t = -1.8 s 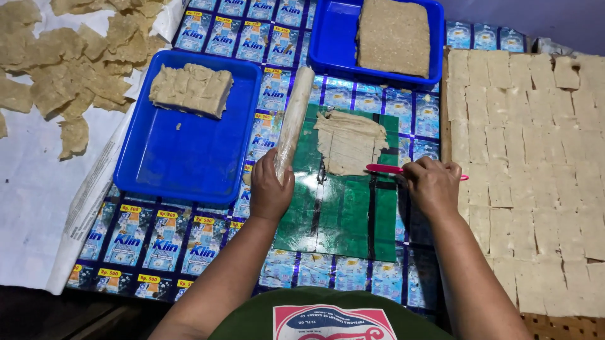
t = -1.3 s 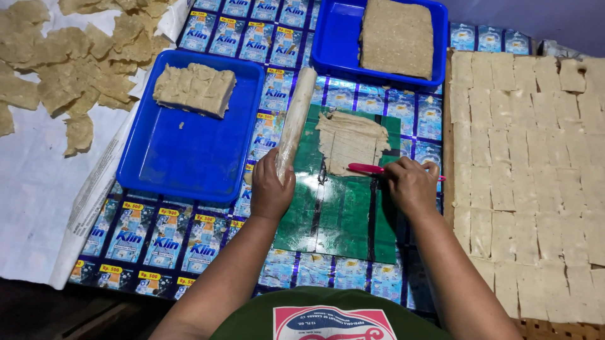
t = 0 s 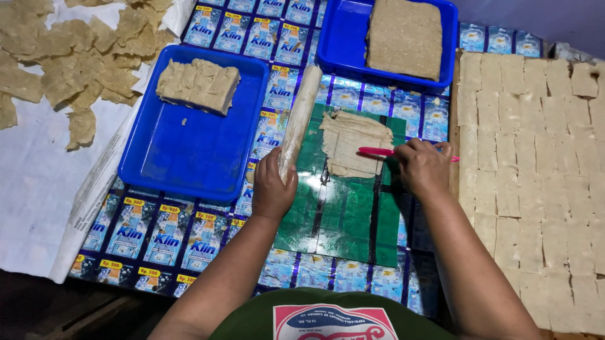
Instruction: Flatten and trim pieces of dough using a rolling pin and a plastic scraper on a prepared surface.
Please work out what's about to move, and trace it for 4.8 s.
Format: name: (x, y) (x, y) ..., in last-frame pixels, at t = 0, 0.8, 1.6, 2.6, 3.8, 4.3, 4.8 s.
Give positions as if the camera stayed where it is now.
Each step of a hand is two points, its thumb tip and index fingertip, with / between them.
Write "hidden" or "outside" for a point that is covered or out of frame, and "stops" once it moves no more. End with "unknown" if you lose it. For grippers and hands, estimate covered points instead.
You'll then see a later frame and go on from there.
pink plastic scraper: (391, 153) (422, 178) (403, 174) (374, 203) (367, 191) (386, 193) (376, 177)
cut rectangle of dough: hidden hidden hidden hidden (359, 163) (359, 163) (372, 163)
left hand: (290, 169)/(281, 150) (289, 168)/(279, 148) (290, 170)/(280, 149) (291, 170)/(282, 150) (292, 169)/(282, 149) (334, 185)/(335, 160) (375, 176)/(368, 161)
right hand: (401, 160)/(400, 159) (427, 191)/(417, 174) (411, 186)/(411, 188) (370, 220)/(372, 214) (369, 213)/(372, 204) (393, 202)/(388, 205) (383, 190)/(389, 192)

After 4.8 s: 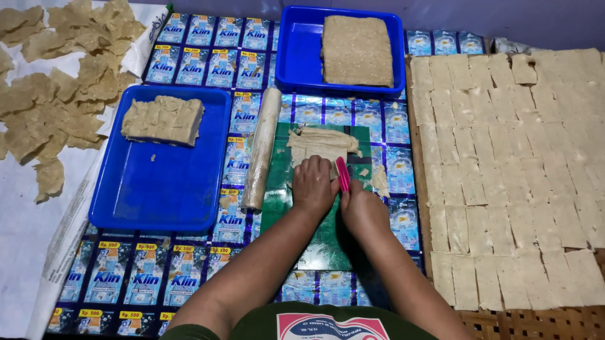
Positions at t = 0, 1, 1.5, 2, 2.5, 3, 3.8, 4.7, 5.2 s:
pink plastic scraper: (345, 183) (328, 188) (328, 188) (328, 188) (328, 188) (328, 188) (343, 192) (338, 163) (374, 131)
cut rectangle of dough: (333, 170) (357, 190) (474, 233) outside outside outside outside hidden hidden
left hand: (337, 182)/(328, 169) (343, 183)/(344, 180) (412, 229)/(405, 229) (394, 238)/(399, 235) (396, 239)/(403, 236) (396, 240)/(401, 237) (285, 197)/(283, 184) (273, 200)/(271, 181) (272, 201)/(271, 182)
right hand: (344, 194)/(351, 195) (386, 192)/(374, 183) (494, 230)/(487, 223) outside outside outside (366, 218)/(374, 216) (359, 185)/(348, 168) (385, 133)/(383, 133)

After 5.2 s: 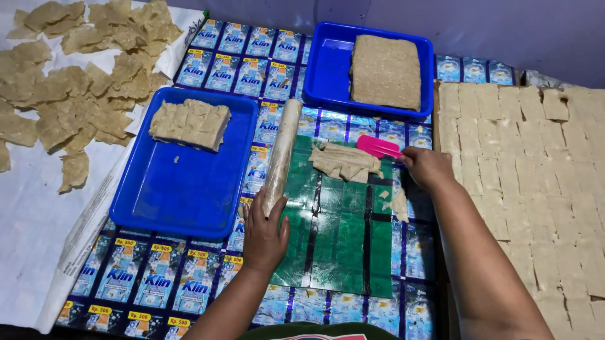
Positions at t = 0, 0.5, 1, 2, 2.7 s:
plastic-wrapped rolling pin: (282, 156) (282, 156) (282, 152) (345, 173) (344, 174)
pink plastic scraper: (392, 152) (357, 172) (360, 187) (333, 231) (333, 231)
flattened dough sheet: (345, 162) (326, 167) (345, 174) hidden hidden
left hand: (285, 218)/(286, 198) (285, 216)/(286, 197) (287, 202)/(272, 175) (328, 166)/(322, 158) (321, 153)/(308, 155)
right hand: (405, 158)/(402, 157) (379, 178)/(365, 167) (384, 211)/(367, 187) (377, 157)/(384, 166) (381, 155)/(386, 165)

